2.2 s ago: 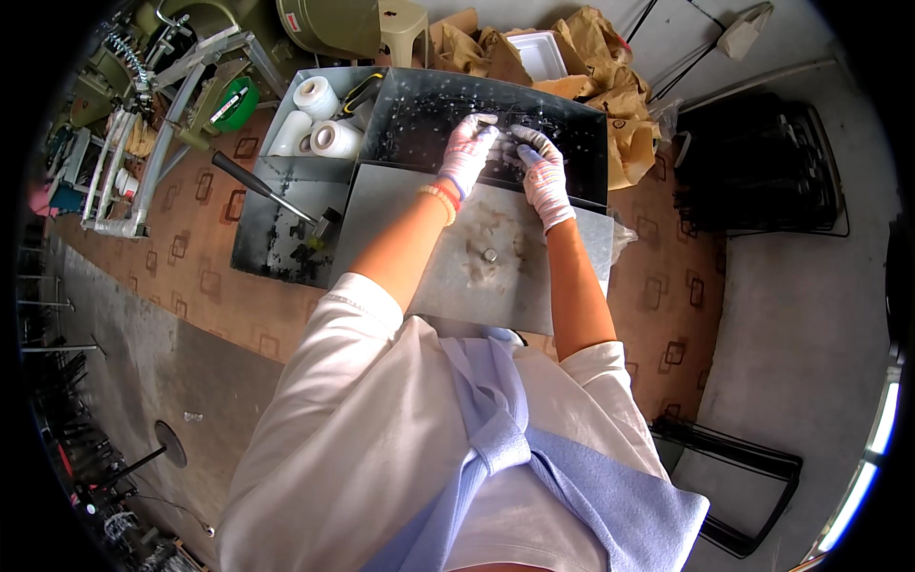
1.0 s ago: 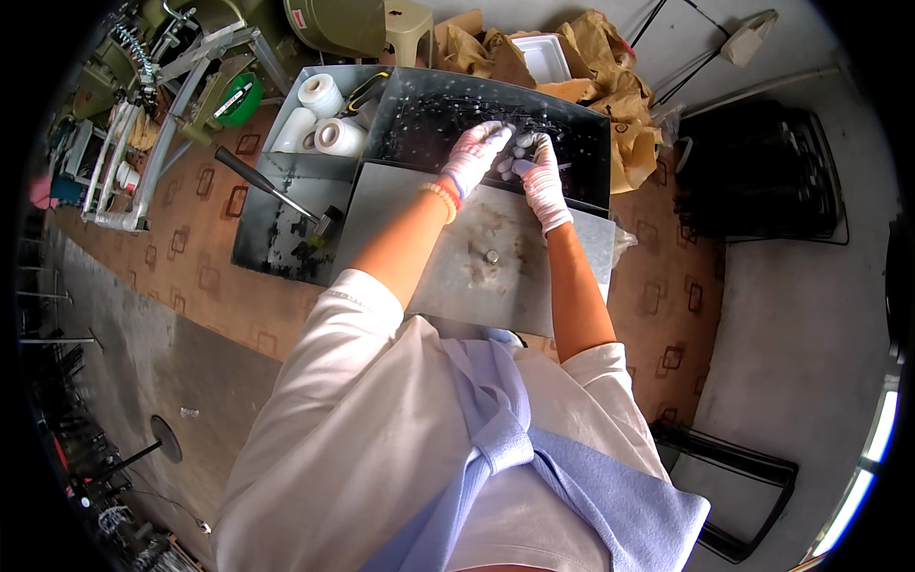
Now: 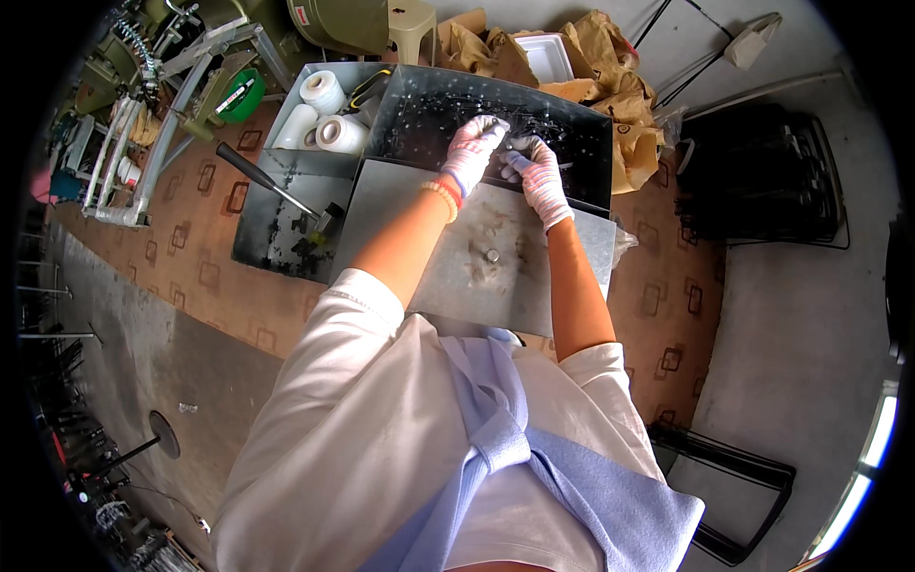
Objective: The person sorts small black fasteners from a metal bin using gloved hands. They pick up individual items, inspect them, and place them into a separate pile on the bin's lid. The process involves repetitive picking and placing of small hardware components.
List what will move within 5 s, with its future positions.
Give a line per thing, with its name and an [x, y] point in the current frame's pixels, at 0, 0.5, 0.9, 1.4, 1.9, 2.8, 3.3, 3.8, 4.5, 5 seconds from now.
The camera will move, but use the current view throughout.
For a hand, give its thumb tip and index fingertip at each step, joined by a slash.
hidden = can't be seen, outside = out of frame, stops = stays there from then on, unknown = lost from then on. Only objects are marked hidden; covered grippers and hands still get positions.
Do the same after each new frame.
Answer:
left hand: [501, 127]/[506, 125] [501, 127]/[507, 125] [501, 127]/[507, 125] [497, 124]/[502, 118] [431, 113]/[419, 112] [431, 133]/[414, 135] [443, 131]/[414, 127] [444, 136]/[404, 114] [435, 142]/[413, 125] [425, 115]/[406, 111]
right hand: [507, 152]/[511, 147] [518, 140]/[510, 145] [504, 151]/[499, 148] [498, 149]/[495, 151] [497, 148]/[513, 134] [481, 155]/[513, 137] stops

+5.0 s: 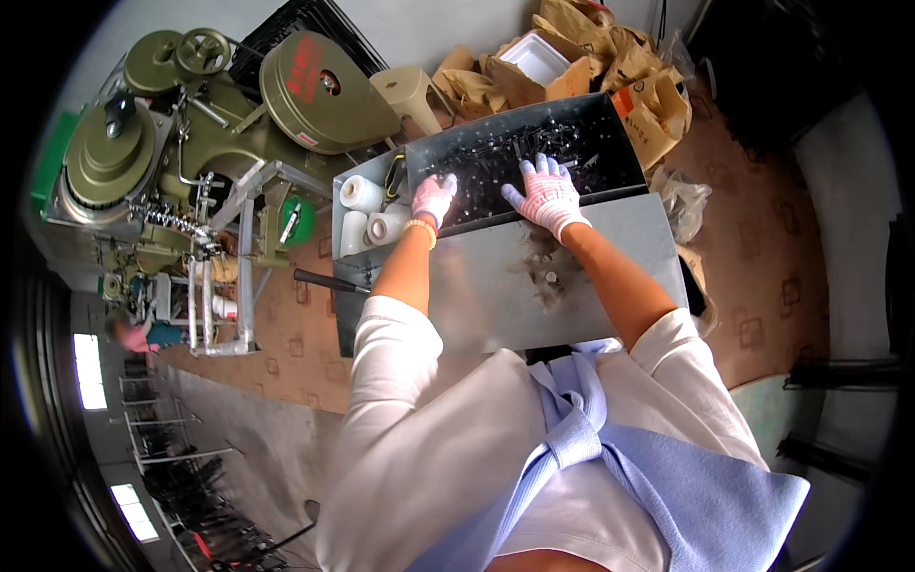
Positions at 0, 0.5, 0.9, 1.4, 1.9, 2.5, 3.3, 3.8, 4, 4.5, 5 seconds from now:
handful of small black fasteners: hidden [465, 148] [511, 175] [512, 176] [509, 180] [524, 187] [522, 177] [520, 173] [519, 173] [516, 173] [534, 171]
left hand: [455, 173]/[438, 176] [453, 125]/[461, 134] [496, 159]/[506, 160] [495, 156]/[507, 159] [496, 154]/[506, 160] [531, 168]/[534, 170] [516, 164]/[523, 160] [521, 166]/[523, 154] [520, 166]/[522, 152] [518, 166]/[519, 152] [544, 180]/[547, 160]
right hand: [511, 188]/[532, 159] [512, 183]/[528, 161] [516, 183]/[512, 160] [529, 172]/[527, 163] [534, 179]/[525, 172] [546, 168]/[541, 156] [536, 162]/[540, 158] [535, 165]/[533, 161] [530, 177]/[524, 169] [544, 159]/[543, 155] [545, 151]/[543, 134]

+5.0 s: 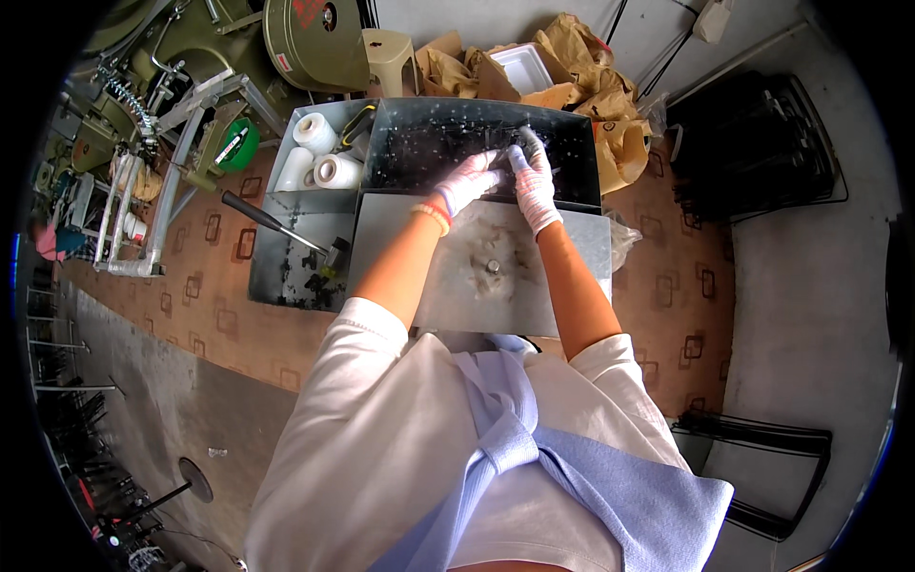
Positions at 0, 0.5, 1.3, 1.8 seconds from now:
handful of small black fasteners: [499, 163] [475, 157] stops
left hand: [507, 174]/[514, 156] [487, 156]/[484, 146] [482, 155]/[479, 132] [475, 155]/[472, 131]
right hand: [515, 148]/[519, 132] [504, 159]/[507, 152] [493, 164]/[487, 158] [503, 155]/[494, 156]

